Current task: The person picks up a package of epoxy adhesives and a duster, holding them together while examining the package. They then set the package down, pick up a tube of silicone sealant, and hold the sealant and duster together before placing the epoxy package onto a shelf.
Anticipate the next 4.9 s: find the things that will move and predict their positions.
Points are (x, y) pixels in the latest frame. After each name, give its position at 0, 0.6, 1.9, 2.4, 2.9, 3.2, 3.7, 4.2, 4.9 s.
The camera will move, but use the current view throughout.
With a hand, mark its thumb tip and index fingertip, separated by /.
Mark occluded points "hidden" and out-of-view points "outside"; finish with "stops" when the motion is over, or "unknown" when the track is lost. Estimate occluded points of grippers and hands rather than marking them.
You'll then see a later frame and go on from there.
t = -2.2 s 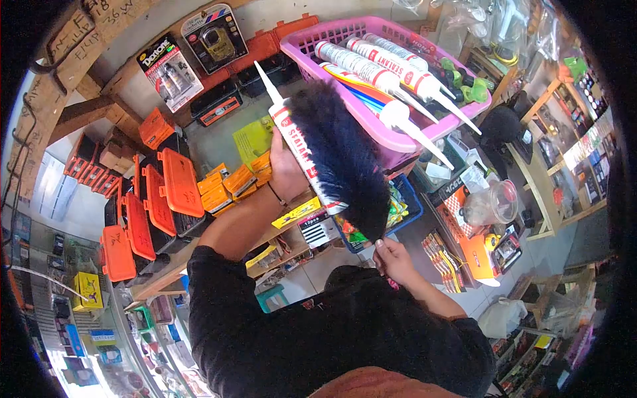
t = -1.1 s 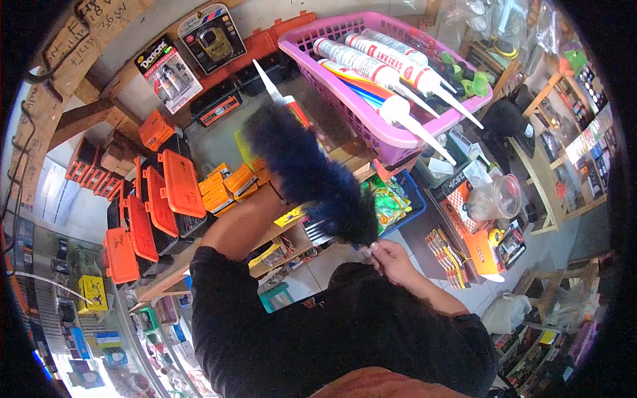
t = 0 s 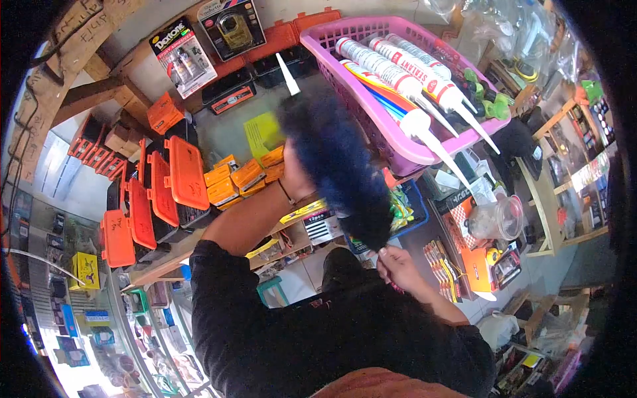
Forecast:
dark blue feather duster: (341, 171) (367, 163) (368, 164) (341, 182) (323, 182) (330, 175) (369, 157) (322, 185) (366, 161)
left hand: (300, 123)/(339, 120) (305, 117)/(342, 116) (297, 120)/(332, 124) (297, 122)/(326, 128) (311, 124)/(332, 134) (303, 123)/(333, 129) (294, 118)/(334, 115) (302, 127)/(332, 135) (297, 121)/(334, 120)
right hand: (383, 248)/(370, 256) (384, 248)/(372, 257) (376, 256)/(370, 267) (379, 263)/(378, 276) (376, 256)/(371, 267) (378, 254)/(369, 263) (381, 250)/(372, 258) (376, 255)/(369, 264) (376, 252)/(366, 259)

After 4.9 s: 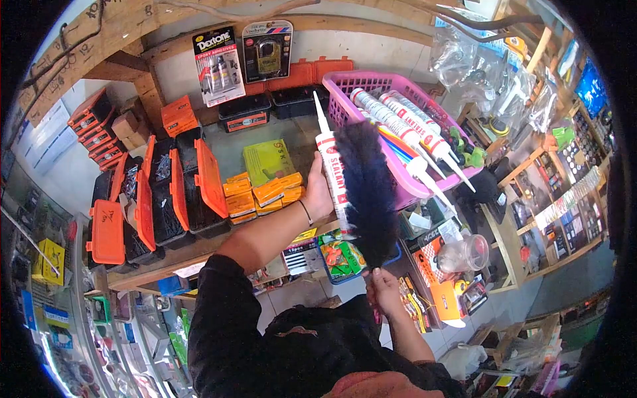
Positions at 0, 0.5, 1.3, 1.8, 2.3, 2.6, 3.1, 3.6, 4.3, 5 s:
dark blue feather duster: (368, 195) (336, 205) (347, 202) (373, 191) (342, 203) (357, 198) (355, 196) (378, 195) (362, 203) (327, 212)
left hand: (319, 153)/(351, 157) (316, 155)/(347, 158) (322, 153)/(352, 157) (319, 152)/(345, 160) (335, 160)/(357, 165) (319, 149)/(354, 152) (323, 150)/(350, 152) (317, 151)/(345, 161) (319, 148)/(349, 155) (319, 157)/(342, 164)
right hand: (372, 272)/(362, 279) (375, 272)/(365, 280) (371, 272)/(363, 281) (379, 267)/(368, 276) (373, 271)/(363, 281) (378, 270)/(369, 280) (375, 270)/(366, 279) (385, 268)/(374, 275) (373, 274)/(363, 285) (376, 273)/(368, 285)

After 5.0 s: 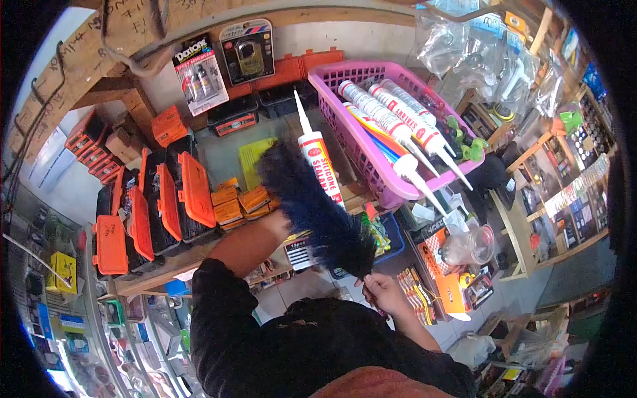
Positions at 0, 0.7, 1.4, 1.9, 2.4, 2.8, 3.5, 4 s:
dark blue feather duster: (317, 214) (354, 190) (341, 202) (357, 194) (314, 213) (323, 202) (351, 195) (322, 209)
right hand: (367, 275)/(359, 287) (376, 265)/(366, 275) (374, 270)/(364, 281) (375, 269)/(365, 279) (368, 271)/(361, 282) (372, 266)/(364, 278) (372, 267)/(365, 279) (371, 271)/(366, 285)

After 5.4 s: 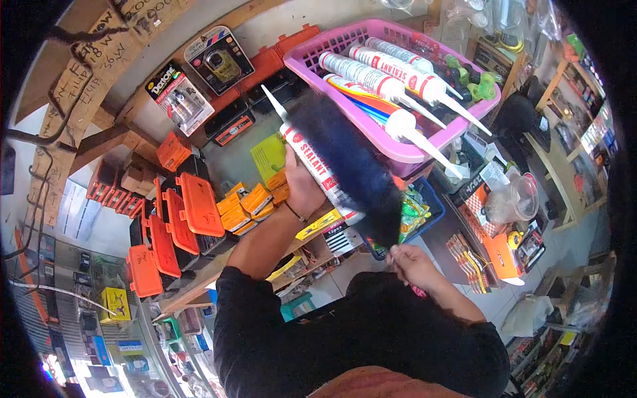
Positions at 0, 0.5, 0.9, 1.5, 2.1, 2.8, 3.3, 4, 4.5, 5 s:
dark blue feather duster: (350, 169) (353, 167) (319, 203) (320, 207) (320, 200) (344, 169) (321, 207) (364, 164) (344, 182) (340, 186)
left hand: (290, 148)/(321, 142) (291, 147)/(315, 137) (290, 152)/(321, 147) (289, 148)/(319, 143) (293, 149)/(323, 143) (288, 140)/(321, 136) (289, 144)/(319, 145) (294, 143)/(321, 135) (290, 139)/(323, 129) (297, 145)/(323, 140)
right hand: (394, 248)/(390, 264) (396, 247)/(393, 263) (390, 256)/(390, 273) (392, 257)/(390, 272) (390, 258)/(390, 274) (393, 251)/(392, 270) (388, 264)/(386, 280) (391, 249)/(387, 266) (394, 252)/(391, 270) (389, 254)/(387, 272)

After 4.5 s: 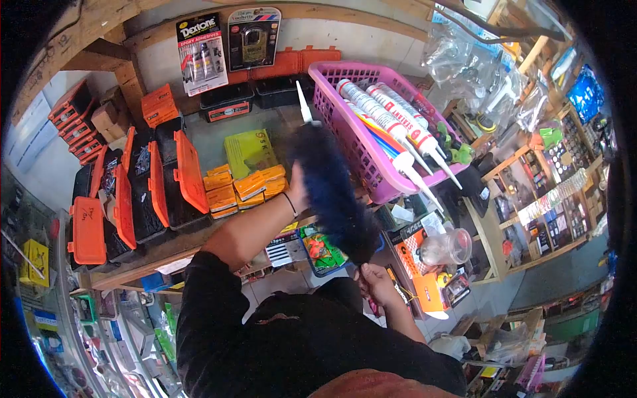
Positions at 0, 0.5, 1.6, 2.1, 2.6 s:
dark blue feather duster: (331, 194) (326, 197) (339, 194) (354, 185) (337, 188)
left hand: (304, 140)/(337, 143) (306, 148)/(333, 152) (311, 149)/(334, 153) (302, 143)/(332, 146) (306, 147)/(330, 154)

